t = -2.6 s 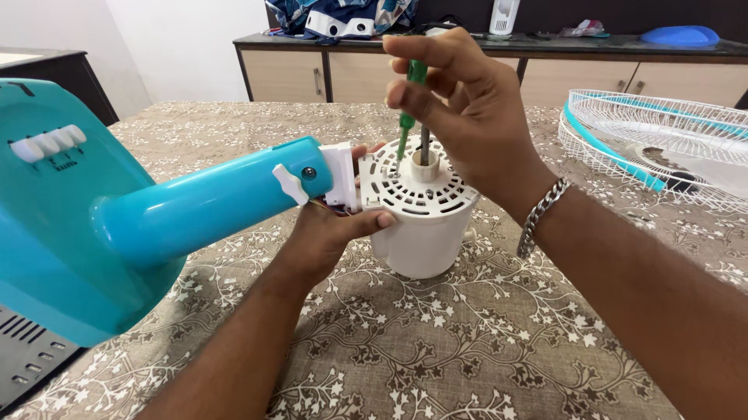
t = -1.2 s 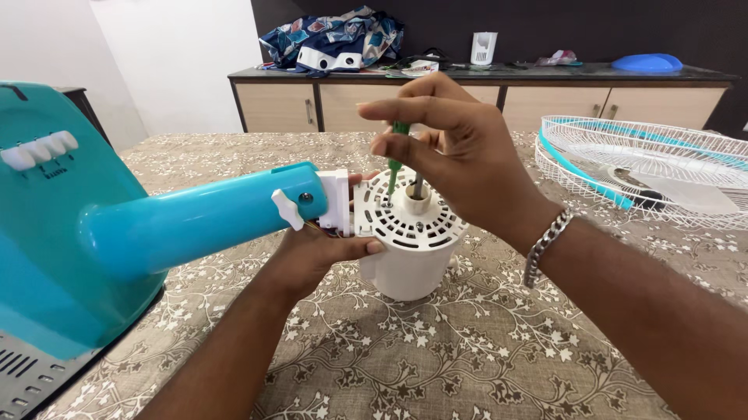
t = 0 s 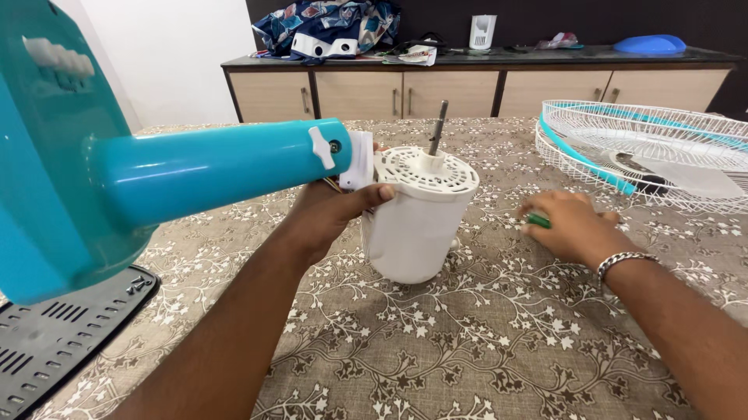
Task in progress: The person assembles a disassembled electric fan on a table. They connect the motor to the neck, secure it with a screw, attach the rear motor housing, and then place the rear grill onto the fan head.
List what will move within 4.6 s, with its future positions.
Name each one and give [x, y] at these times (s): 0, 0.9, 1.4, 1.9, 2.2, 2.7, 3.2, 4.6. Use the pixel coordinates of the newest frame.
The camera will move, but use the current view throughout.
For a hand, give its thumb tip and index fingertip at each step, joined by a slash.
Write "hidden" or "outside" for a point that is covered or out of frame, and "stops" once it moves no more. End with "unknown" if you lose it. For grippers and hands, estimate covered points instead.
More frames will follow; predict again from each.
teal fan body with white motor: [210, 173] [217, 169] [210, 137] [278, 83] [273, 110] [259, 194] [269, 180] [261, 195]
green screwdriver: [539, 219] [558, 229] stops
left hand: [391, 192]/[383, 171] [304, 143]/[300, 141] [322, 120]/[312, 114] [371, 99]/[361, 99] [339, 103]/[322, 96] [258, 185]/[301, 162] [238, 161]/[333, 186] [324, 188]/[313, 115]
right hand: [523, 227]/[518, 217] [398, 206]/[448, 164] [405, 192]/[436, 162] [431, 172]/[439, 162] [437, 165]/[457, 146] [424, 192]/[479, 103] [430, 180]/[505, 81] [432, 183]/[473, 116]

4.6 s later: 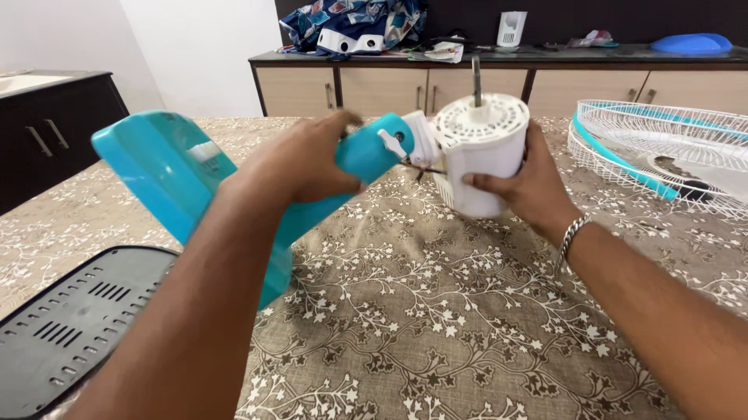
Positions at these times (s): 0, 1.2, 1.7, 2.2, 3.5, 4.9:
teal fan body with white motor: [298, 192] [344, 184] [330, 118] [365, 108] [485, 168] [429, 197]
left hand: [362, 187]/[352, 115] [211, 177]/[256, 155] [184, 113]/[238, 93] [224, 69]/[258, 38] [407, 144]/[407, 124] [345, 143]/[364, 156]
right hand: [466, 185]/[509, 119] [493, 127]/[502, 116] [454, 143]/[485, 123] [443, 162]/[475, 137] [608, 173]/[544, 143] [556, 160]/[523, 195]

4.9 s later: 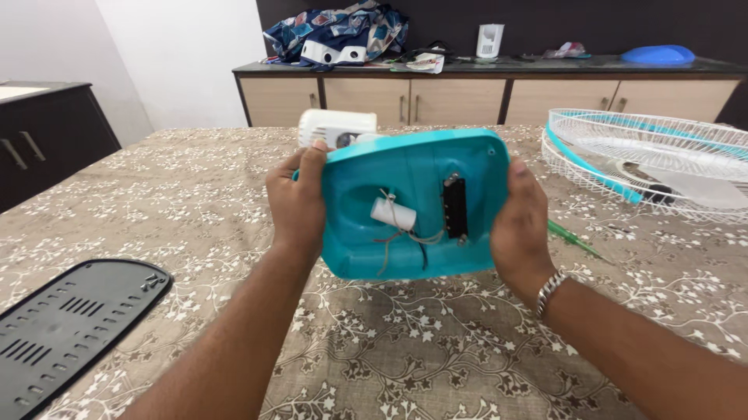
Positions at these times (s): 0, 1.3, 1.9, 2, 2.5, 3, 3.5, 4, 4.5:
teal fan body with white motor: [403, 198] [376, 183] stops
black vented base plate: [56, 328] [71, 324] [250, 341] stops
small metal screws: [152, 281] [152, 281] [312, 327] [302, 326] hidden hidden hidden hidden hidden
left hand: [320, 146]/[340, 159] [29, 298]/[26, 299] [245, 275]/[246, 271] [255, 272]/[252, 264] [328, 350]/[309, 331] [329, 337]/[322, 310] [324, 330]/[319, 317] [302, 308]/[301, 307] [330, 266]/[326, 267]
right hand: [524, 161]/[495, 195] [340, 279]/[357, 267] [311, 341]/[289, 305] [316, 347]/[296, 315] [340, 334]/[323, 323] [332, 322]/[334, 304] [331, 325]/[338, 314] [339, 346]/[336, 321] [339, 335]/[337, 316]

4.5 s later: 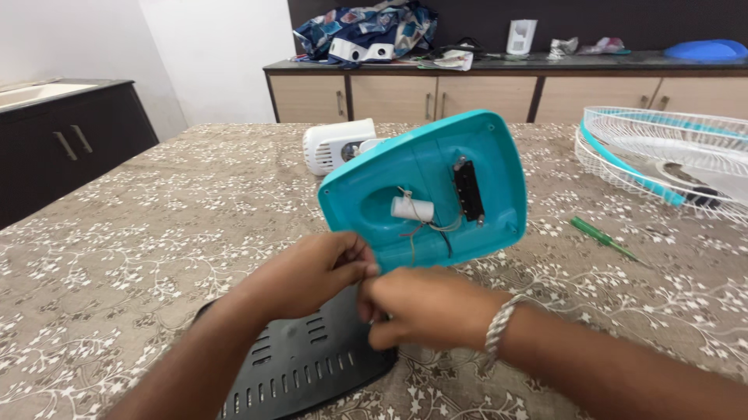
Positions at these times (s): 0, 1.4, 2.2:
black vented base plate: [292, 344] [292, 344] [234, 313]
left hand: [373, 273]/[367, 274] [401, 329]/[395, 306] [156, 281]/[166, 259]
right hand: [381, 344]/[378, 324] [512, 238]/[516, 216] [373, 329]/[381, 298]

